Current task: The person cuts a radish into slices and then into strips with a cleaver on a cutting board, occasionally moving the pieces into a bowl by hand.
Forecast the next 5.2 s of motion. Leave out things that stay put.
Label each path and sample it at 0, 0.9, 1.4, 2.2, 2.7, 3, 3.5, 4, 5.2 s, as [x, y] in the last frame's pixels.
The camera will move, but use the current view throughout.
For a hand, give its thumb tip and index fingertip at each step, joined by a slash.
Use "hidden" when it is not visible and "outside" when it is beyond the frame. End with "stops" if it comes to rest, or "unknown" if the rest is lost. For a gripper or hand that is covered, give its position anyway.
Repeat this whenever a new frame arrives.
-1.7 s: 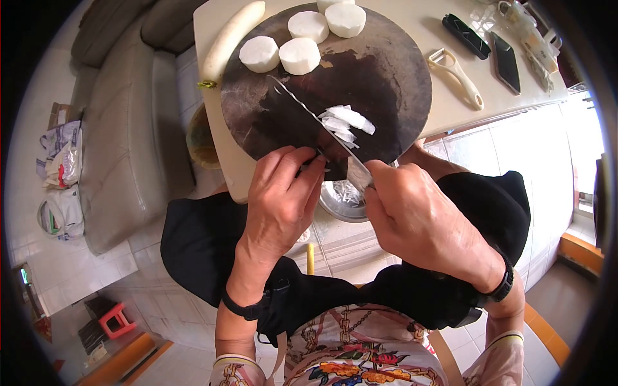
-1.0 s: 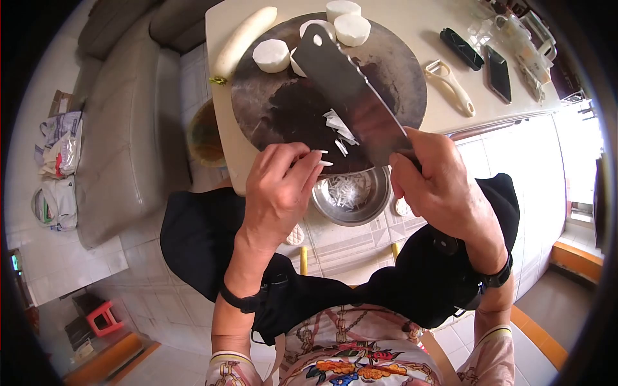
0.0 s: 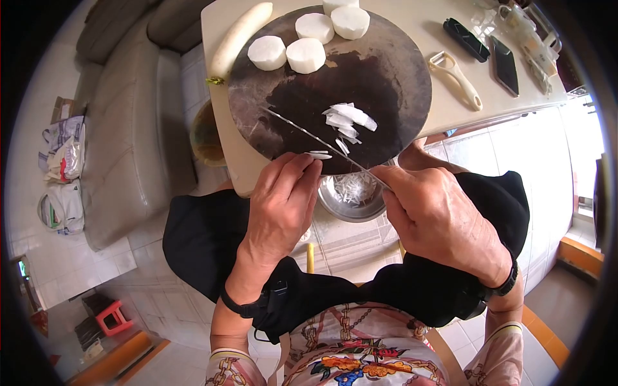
steel cleaver: [333, 150] [324, 162] [343, 149] [332, 164] [319, 150] [330, 160] [329, 162] [299, 153] [414, 140]
left hand: [312, 180]/[316, 163] [312, 187]/[315, 163] [308, 190]/[318, 163] [305, 190]/[316, 162] [306, 187]/[314, 167] [306, 187]/[315, 163] [304, 189]/[316, 163] [306, 189]/[315, 169] [299, 157]/[295, 132]
right hand: [392, 201]/[391, 191] [399, 207]/[382, 187] [408, 203]/[400, 187] [398, 222]/[391, 202] [381, 198]/[369, 178] [393, 208]/[379, 185] [394, 209]/[380, 187] [365, 207]/[364, 195] [446, 196]/[446, 205]

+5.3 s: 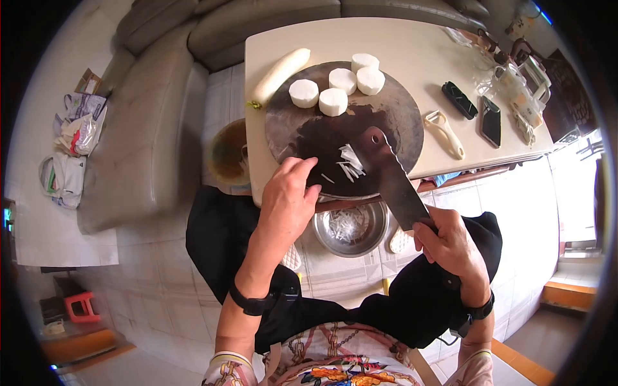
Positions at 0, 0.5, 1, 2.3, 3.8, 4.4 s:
steel cleaver: [396, 183] [431, 154] [445, 153] [429, 155] [405, 167] [402, 166]
left hand: [319, 184]/[318, 162] [348, 164]/[354, 149] [345, 135]/[351, 130] [340, 156]/[343, 151] [327, 163]/[326, 150] [334, 171]/[334, 149]
right hand: [417, 224]/[420, 237] [437, 197]/[432, 220] [447, 198]/[440, 222] [433, 202]/[431, 225] [415, 219]/[416, 225] [413, 219]/[413, 224]

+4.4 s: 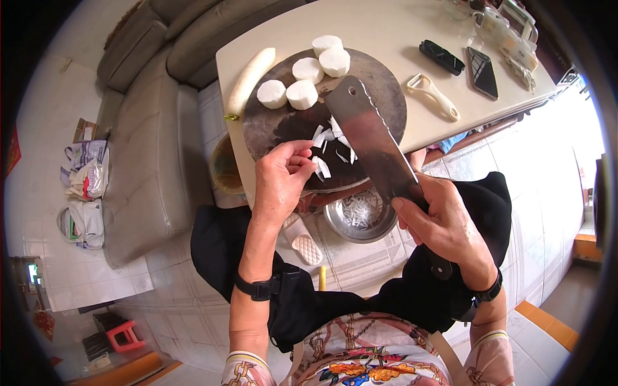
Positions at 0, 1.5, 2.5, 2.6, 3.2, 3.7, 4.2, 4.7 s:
left hand: [315, 165]/[311, 143] [304, 139]/[308, 118] [298, 174]/[299, 164] [299, 174]/[300, 164] [287, 163]/[286, 152] [286, 172]/[283, 159] [299, 181]/[300, 166] [306, 177]/[301, 168]

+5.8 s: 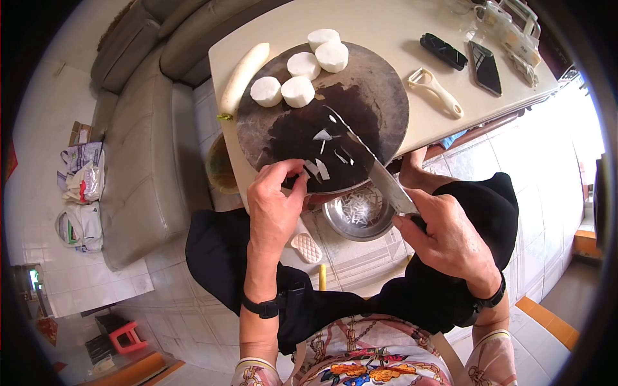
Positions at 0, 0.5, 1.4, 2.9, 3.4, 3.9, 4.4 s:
left hand: [301, 176]/[299, 161] [298, 172]/[296, 156] [316, 184]/[314, 164] [300, 180]/[299, 165] [315, 180]/[314, 165] [306, 177]/[317, 167] [317, 170]/[318, 155]

